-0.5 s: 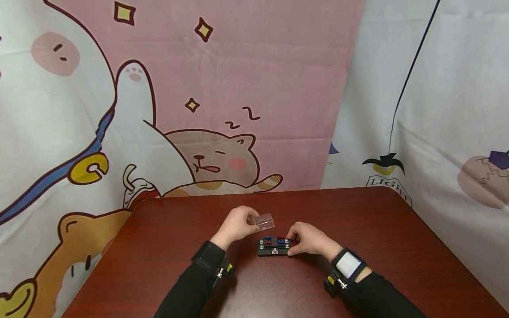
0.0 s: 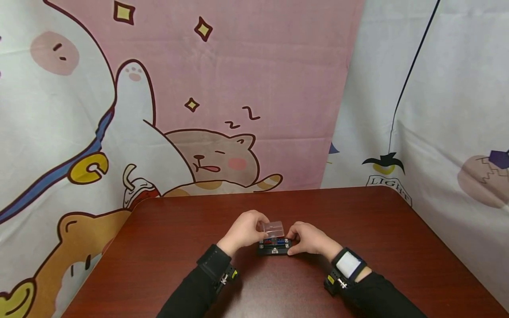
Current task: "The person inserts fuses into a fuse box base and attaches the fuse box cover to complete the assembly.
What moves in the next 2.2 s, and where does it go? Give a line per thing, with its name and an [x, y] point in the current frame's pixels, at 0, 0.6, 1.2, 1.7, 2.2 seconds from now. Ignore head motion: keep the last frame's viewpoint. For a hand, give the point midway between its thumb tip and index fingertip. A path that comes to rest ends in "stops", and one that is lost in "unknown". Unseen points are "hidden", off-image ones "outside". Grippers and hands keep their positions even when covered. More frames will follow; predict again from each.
left hand: [267, 232] [270, 238] stops

